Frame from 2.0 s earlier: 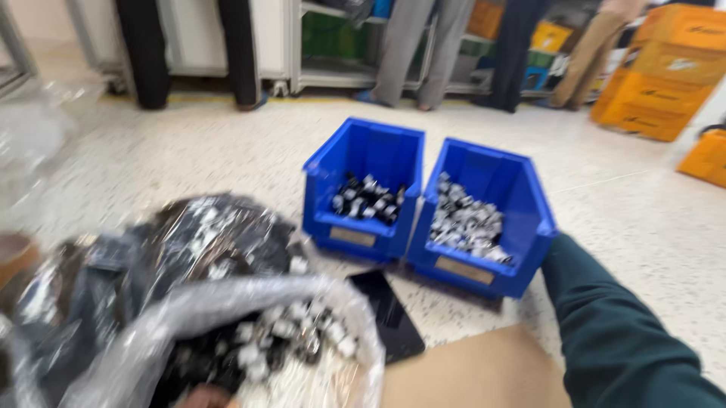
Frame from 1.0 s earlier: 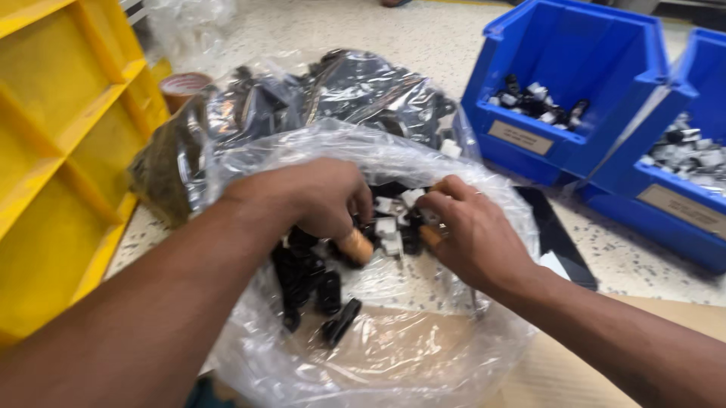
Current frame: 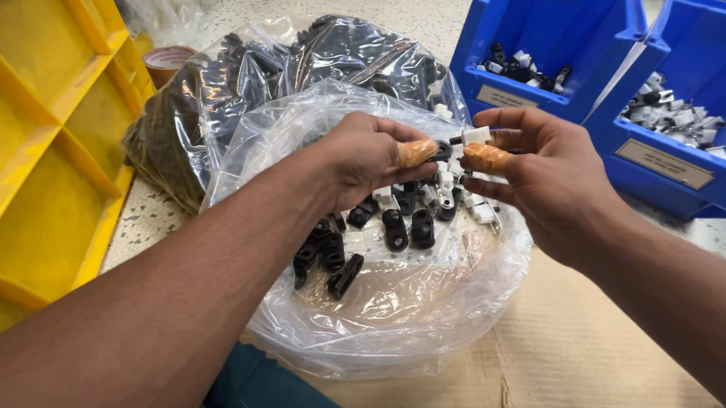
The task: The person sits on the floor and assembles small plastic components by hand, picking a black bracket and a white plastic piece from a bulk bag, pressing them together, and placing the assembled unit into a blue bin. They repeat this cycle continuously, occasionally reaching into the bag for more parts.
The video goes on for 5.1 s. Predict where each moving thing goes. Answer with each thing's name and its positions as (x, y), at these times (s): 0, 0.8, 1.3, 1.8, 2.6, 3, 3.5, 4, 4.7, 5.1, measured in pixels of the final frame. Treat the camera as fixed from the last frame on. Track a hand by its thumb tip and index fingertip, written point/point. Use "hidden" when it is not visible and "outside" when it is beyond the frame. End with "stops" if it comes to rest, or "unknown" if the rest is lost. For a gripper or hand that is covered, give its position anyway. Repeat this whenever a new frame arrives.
black plastic bracket: (441, 150) (431, 119) (452, 121) (469, 130) (467, 151) (481, 169) (488, 158) (493, 165) (471, 142) (475, 159)
white plastic piece with metal tab: (476, 136) (473, 130) (477, 126) (489, 123) (473, 121) (479, 147) (498, 141) (502, 145) (477, 123) (446, 137)
left hand: (415, 156)/(425, 148) (433, 143)/(435, 120) (444, 137)/(458, 127) (434, 138)/(446, 127) (451, 133)/(467, 119) (467, 139)/(476, 152) (474, 129)/(483, 137) (479, 134)/(491, 143) (463, 116)/(471, 144) (469, 149)/(472, 155)
right hand: (480, 157)/(474, 131) (477, 145)/(474, 123) (487, 148)/(475, 124) (503, 146)/(485, 131) (498, 148)/(484, 141) (503, 130)/(482, 126) (498, 132)/(484, 126) (509, 134)/(480, 127) (499, 123)/(480, 133) (495, 130)/(476, 152)

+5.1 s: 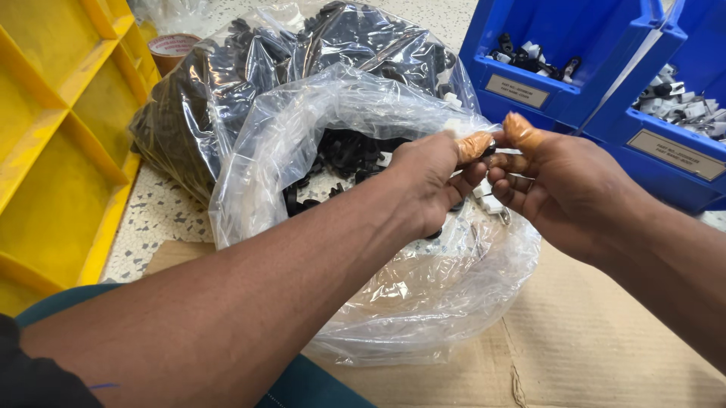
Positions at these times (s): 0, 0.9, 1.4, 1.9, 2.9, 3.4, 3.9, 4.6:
black plastic bracket: (487, 151) (502, 168) (505, 166) (497, 149) hidden hidden hidden hidden
white plastic piece with metal tab: (457, 128) (487, 128) (483, 130) (472, 119) (473, 115) hidden hidden hidden
black plastic bracket: (405, 225) (405, 225) (405, 225) (405, 225) (405, 225) (400, 227) (429, 136) (465, 109)
white plastic piece with metal tab: hidden hidden hidden hidden hidden (470, 157) (487, 148) (496, 116)
left hand: (481, 140)/(483, 146) (492, 155)/(501, 153) (494, 153)/(499, 152) (487, 138)/(489, 117) (460, 142)/(448, 119) (416, 202)/(397, 196) (432, 116)/(439, 130) (460, 132)/(467, 116)
right hand: (509, 121)/(488, 143) (510, 137)/(493, 129) (503, 131)/(482, 119) (514, 109)/(488, 117) (522, 111)/(501, 111) (466, 155)/(473, 149) (482, 155)/(482, 144) (503, 130)/(492, 108)

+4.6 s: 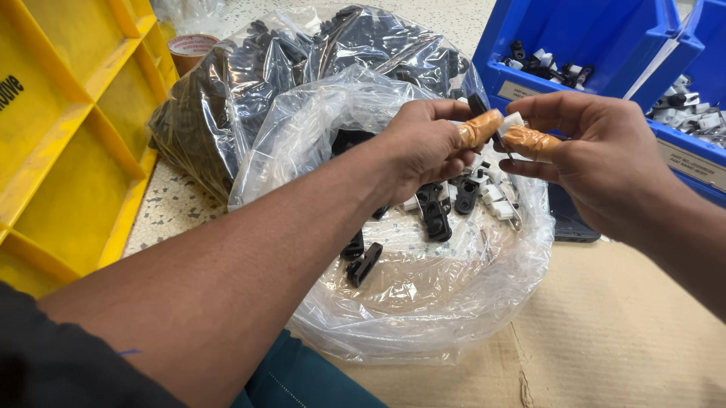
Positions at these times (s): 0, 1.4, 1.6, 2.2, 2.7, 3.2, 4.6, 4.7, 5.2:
black plastic bracket: (483, 116) (500, 137) (500, 133) (500, 154) (513, 145) (523, 156) (513, 159) (519, 158) (534, 170)
white plastic piece with metal tab: (512, 122) (520, 110) (512, 100) (500, 132) (525, 124) (533, 136) (495, 123) (497, 123) (514, 133)
left hand: (475, 138)/(481, 122) (480, 133)/(491, 119) (484, 121)/(502, 104) (491, 123)/(508, 135) (500, 111)/(508, 120) (520, 118)/(525, 132) (494, 143)/(505, 149) (500, 144)/(510, 148) (526, 157)/(531, 159)
right hand: (518, 136)/(507, 115) (537, 133)/(524, 114) (534, 132)/(517, 128) (534, 108)/(508, 123) (536, 115)/(514, 107) (542, 106)/(509, 106) (530, 140)/(514, 136) (535, 138)/(521, 133) (542, 136)/(516, 137)

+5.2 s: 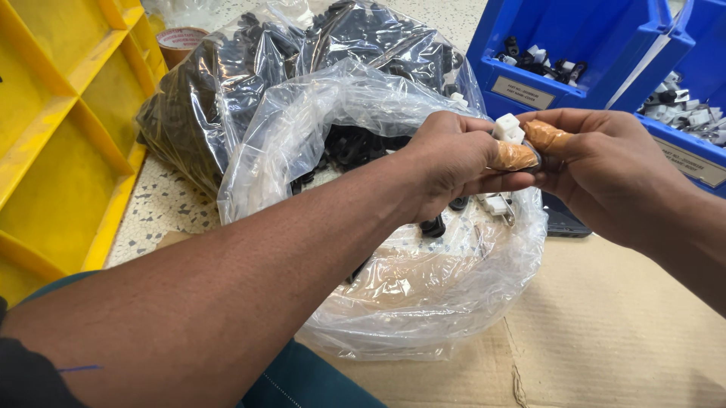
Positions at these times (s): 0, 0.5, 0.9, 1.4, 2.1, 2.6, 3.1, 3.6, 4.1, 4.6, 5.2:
black plastic bracket: (528, 165) (521, 151) hidden hidden hidden hidden hidden hidden hidden hidden hidden
white plastic piece with metal tab: (508, 129) (498, 121) (489, 130) hidden hidden hidden hidden hidden hidden hidden hidden
black plastic bracket: hidden hidden hidden hidden (469, 137) (436, 94) (441, 104) (451, 88) (467, 78) (493, 93) (487, 74)
white plastic piece with metal tab: hidden hidden hidden hidden hidden hidden hidden (527, 84) (493, 83) (501, 77) (511, 70)
left hand: (520, 153)/(525, 155) (510, 146)/(508, 124) (475, 153)/(472, 130) (441, 210)/(432, 189) (474, 143)/(481, 153) (441, 99)/(443, 102) (446, 111)/(452, 113) (457, 97)/(459, 93) (458, 100)/(460, 89) (456, 102)/(479, 82) (455, 75)/(474, 107)
right hand: (535, 131)/(510, 133) (542, 110)/(508, 123) (533, 137)/(506, 132) (507, 151)/(493, 150) (502, 144)/(484, 147) (484, 208)/(476, 190) (484, 224)/(483, 205) (530, 96)/(521, 90) (502, 96)/(488, 77) (517, 105)/(493, 115) (514, 80)/(509, 63)

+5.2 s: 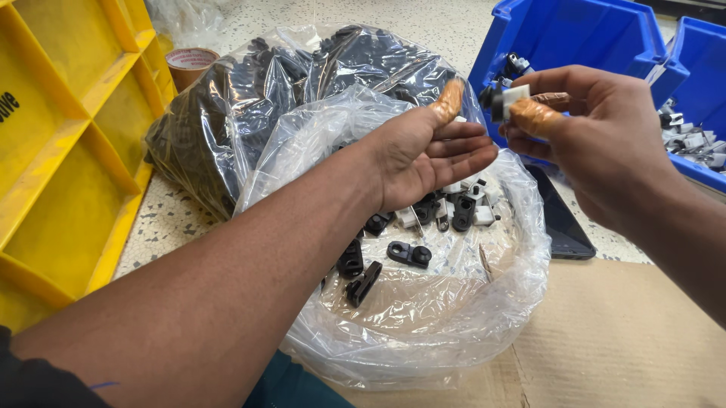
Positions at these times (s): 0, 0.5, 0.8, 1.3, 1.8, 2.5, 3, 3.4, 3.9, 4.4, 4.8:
black plastic bracket: (492, 102) (482, 142) (488, 143) (491, 147) (501, 172) (514, 181) (519, 188) (485, 146) (493, 164) (502, 183) (512, 198)
white plastic piece with metal tab: (515, 99) (501, 117) (500, 111) (497, 129) (500, 154) (526, 163) (528, 169) (497, 133) (480, 152) (483, 149) (493, 167)
left hand: (461, 101)/(478, 131) (476, 143)/(481, 137) (474, 134)/(480, 120) (484, 125)/(489, 134) (493, 144)/(507, 153) (516, 146)/(520, 157) (517, 153)/(518, 168) (482, 113)/(492, 150) (490, 175)/(484, 163) (491, 157)/(500, 173) (500, 183)/(510, 188)
right hand: (518, 109)/(513, 91) (505, 130)/(503, 109) (512, 128)/(505, 112) (530, 143)/(505, 144) (517, 133)/(500, 148) (524, 137)/(495, 135) (524, 133)/(492, 136) (522, 139)/(503, 145) (512, 160)/(496, 162) (512, 156)/(495, 159) (512, 165)/(494, 158)

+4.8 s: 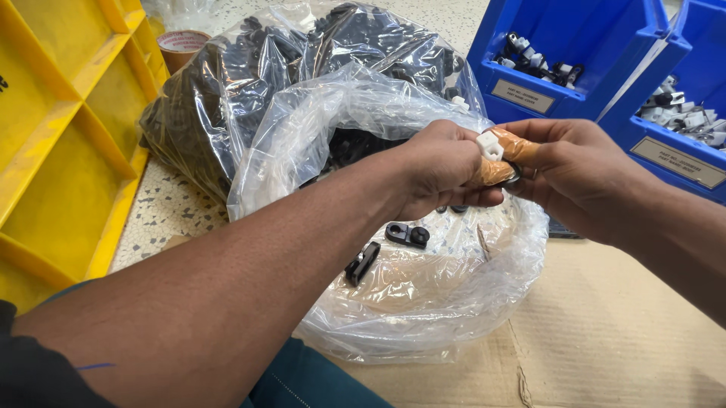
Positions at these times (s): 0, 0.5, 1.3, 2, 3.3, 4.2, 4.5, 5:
black plastic bracket: (407, 235) (407, 235) (416, 138) (470, 156) (506, 112) (505, 146) (503, 149) (522, 140)
white plastic piece with metal tab: hidden hidden hidden (488, 127) (526, 103) (516, 132) (501, 128) (530, 119)
left hand: (497, 161)/(507, 166) (484, 169)/(491, 167) (419, 133)/(429, 135) (469, 143)/(474, 157) (478, 118)/(477, 117) (491, 128)/(499, 129) (493, 118)/(510, 128) (510, 104)/(516, 117)
right hand: (509, 143)/(492, 136) (511, 158)/(490, 151) (436, 203)/(439, 178) (510, 144)/(506, 107) (537, 118)/(519, 107) (540, 119)/(515, 115) (531, 103)/(506, 109) (548, 100)/(517, 97)

